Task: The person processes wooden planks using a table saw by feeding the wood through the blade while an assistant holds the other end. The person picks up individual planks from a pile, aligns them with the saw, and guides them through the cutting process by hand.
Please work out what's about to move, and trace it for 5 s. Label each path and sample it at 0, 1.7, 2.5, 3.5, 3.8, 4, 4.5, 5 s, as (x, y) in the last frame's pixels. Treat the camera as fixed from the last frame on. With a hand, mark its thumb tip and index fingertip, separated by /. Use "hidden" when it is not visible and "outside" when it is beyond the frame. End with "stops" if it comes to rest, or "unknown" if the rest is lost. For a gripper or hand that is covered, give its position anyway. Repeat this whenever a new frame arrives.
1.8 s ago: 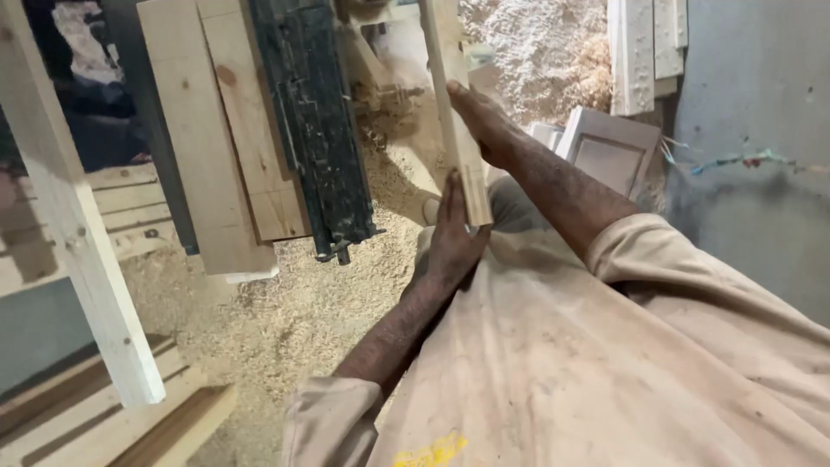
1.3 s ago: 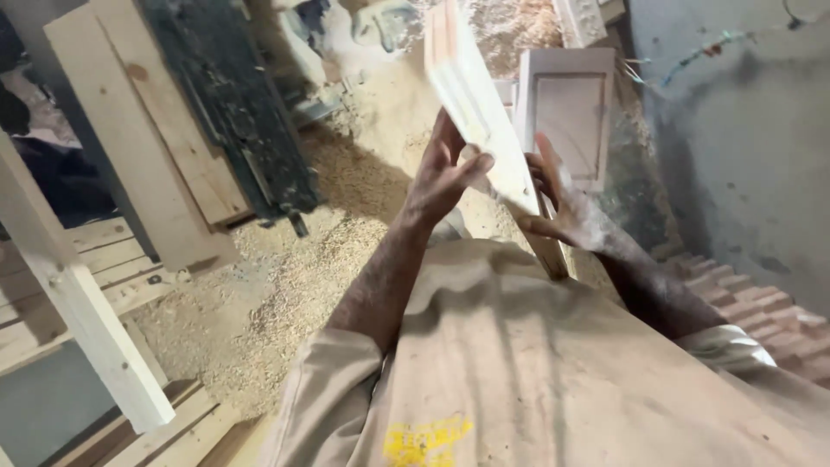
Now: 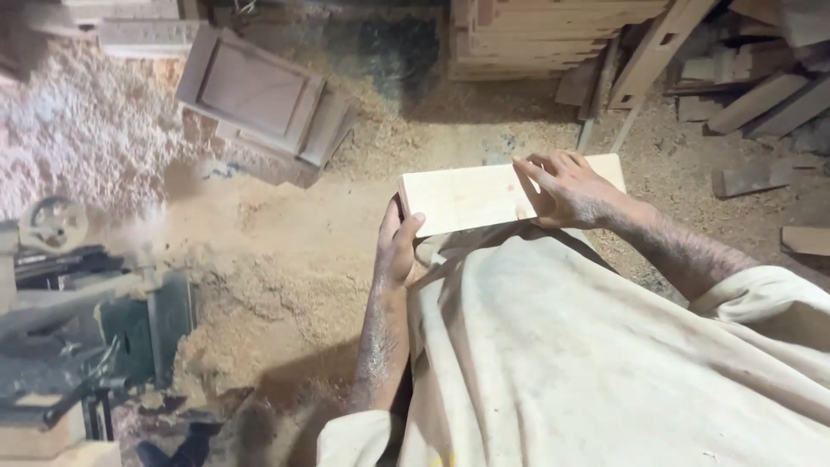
short pale wooden plank: (508, 195) outside outside hidden hidden hidden hidden hidden
left hand: (420, 215)/(418, 185) (408, 205)/(402, 194) (311, 326)/(315, 311) (274, 401)/(273, 394) (231, 448)/(224, 453) (209, 460)/outside (205, 443)/outside outside
right hand: (534, 227)/(518, 159) (463, 132)/(462, 140) (327, 224)/(331, 218) (246, 235)/(253, 230) (253, 250)/(259, 247) (243, 264)/(251, 258) (211, 241)/(215, 236) (132, 287)/(132, 278)

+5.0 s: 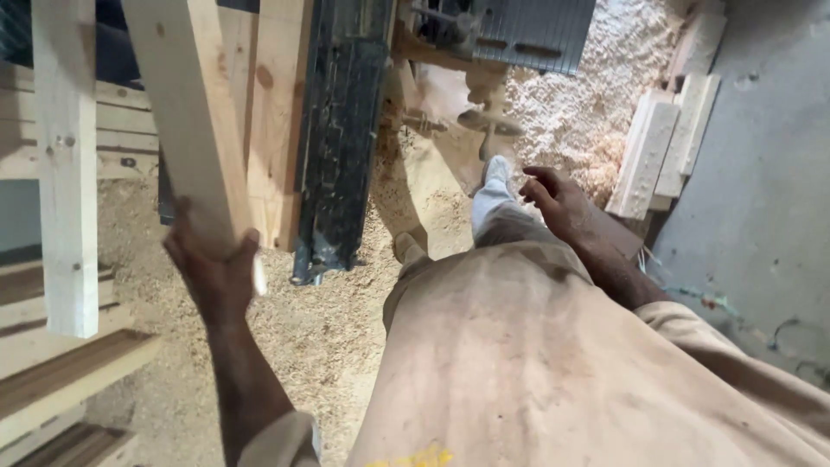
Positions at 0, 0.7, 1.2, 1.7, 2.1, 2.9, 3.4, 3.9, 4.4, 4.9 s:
short pale wooden plank: (192, 110) (588, 34) outside outside outside outside outside outside outside outside
left hand: (263, 236)/(191, 194) (529, 201)/(494, 164) (554, 162)/(522, 121) (538, 157)/(513, 115) (507, 146)/(484, 103) (521, 47)/outside outside outside outside (490, 138)/(466, 101)
right hand: (529, 182)/(525, 171) (541, 125)/(547, 84) (571, 42)/(568, 3) (560, 15)/outside (528, 3)/outside outside outside outside outside outside

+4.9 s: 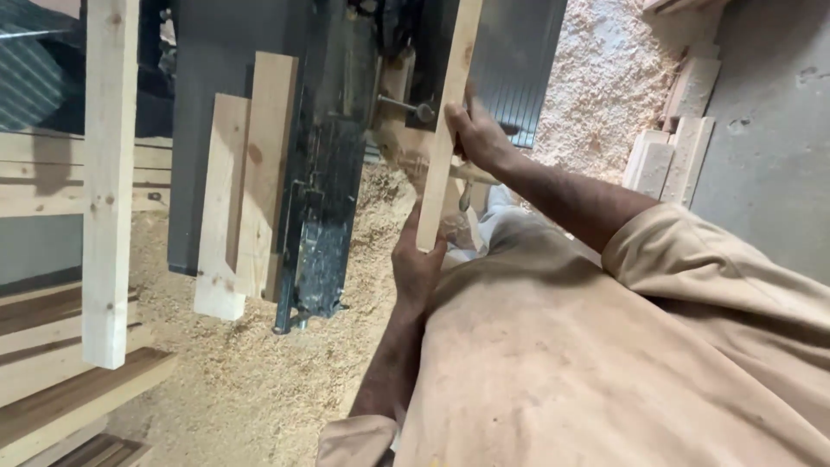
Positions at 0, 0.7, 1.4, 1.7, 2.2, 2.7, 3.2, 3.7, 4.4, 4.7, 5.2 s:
short pale wooden plank: (451, 114) (504, 173) (499, 173) (493, 171) (493, 162) (505, 106) (502, 42) (491, 31) (484, 111) (474, 173) (498, 173)
left hand: (445, 231)/(421, 196) (459, 276)/(460, 263) (479, 280)/(461, 250) (474, 279)/(456, 248) (478, 272)/(454, 236) (494, 217)/(466, 170) (514, 100)/(485, 55) (522, 43)/(488, 10) (481, 202)/(451, 165) (462, 288)/(440, 255) (476, 313)/(437, 261)
right hand: (454, 99)/(457, 94) (510, 179)/(512, 167) (512, 146)/(520, 112) (504, 144)/(513, 109) (506, 128)/(504, 104) (518, 54)/(502, 86) outside/(489, 44) outside/(480, 38) (498, 54)/(480, 74) (488, 153)/(484, 140) (515, 172)/(494, 175)

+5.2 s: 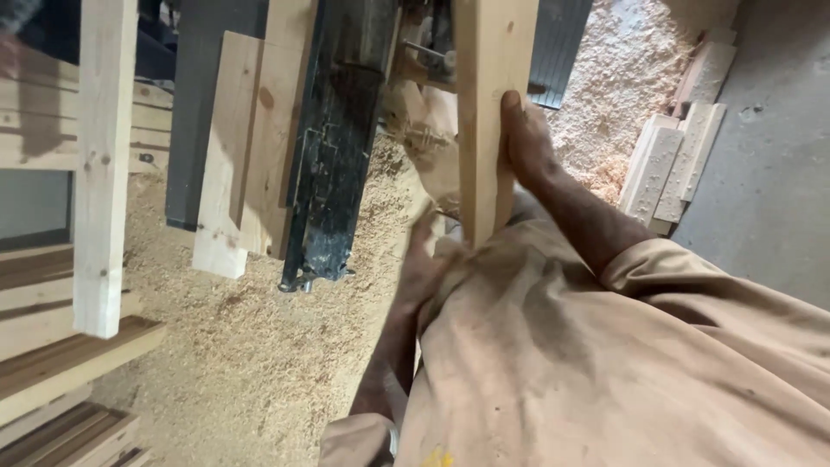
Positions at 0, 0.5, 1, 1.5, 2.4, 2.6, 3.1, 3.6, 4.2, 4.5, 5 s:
short pale wooden plank: (492, 104) (499, 134) (518, 129) (524, 134) (489, 88) (482, 71) (494, 12) outside outside outside outside
left hand: (467, 250)/(427, 205) (426, 249)/(405, 213) (502, 255)/(480, 226) (507, 246)/(484, 218) (470, 202)/(446, 172) (466, 183)/(441, 152) (490, 113)/(461, 64) (526, 19)/outside outside outside outside
right hand: (509, 99)/(487, 115) (497, 164)/(495, 117) (539, 122)/(538, 95) (538, 117)/(527, 93) (496, 66)/(491, 55) (492, 35)/(484, 42) outside/(500, 13) outside outside outside outside

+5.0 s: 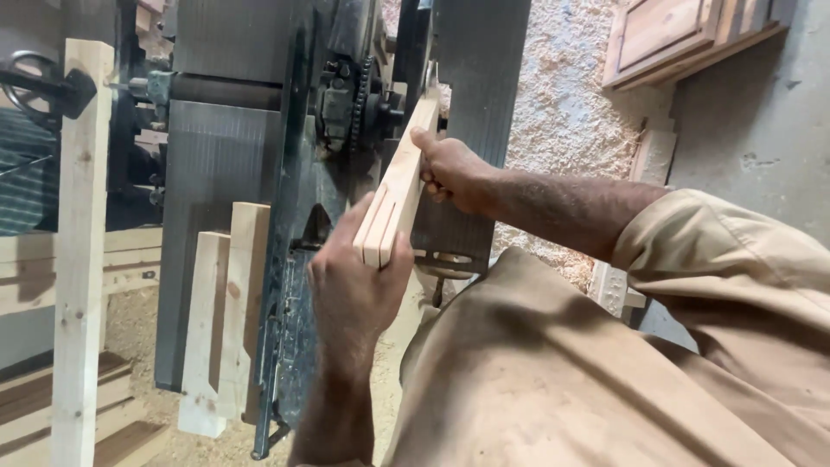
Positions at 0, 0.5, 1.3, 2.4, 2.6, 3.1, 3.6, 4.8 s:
short pale wooden plank: (407, 169) (437, 222) (426, 307) (424, 301) (422, 311) (420, 321) (414, 311) (414, 317)
left hand: (396, 233)/(366, 193) (431, 341)/(406, 309) (417, 446)/(395, 406) (417, 436)/(392, 398) (413, 434)/(389, 397) (403, 445)/(381, 405) (399, 437)/(379, 402) (392, 446)/(371, 408)
right hand: (416, 128)/(418, 170) (438, 205)/(435, 204) (443, 301)/(424, 314) (438, 307)/(412, 324) (433, 322)/(423, 326) outside outside outside

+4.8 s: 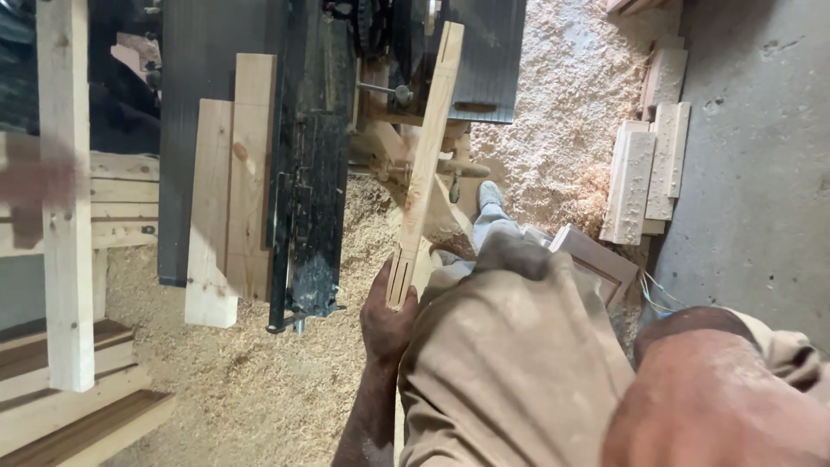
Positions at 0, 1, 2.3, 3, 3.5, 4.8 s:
short pale wooden plank: (427, 162) (423, 179) stops
right hand: outside outside outside outside outside/(665, 450) (409, 309)/(407, 303)

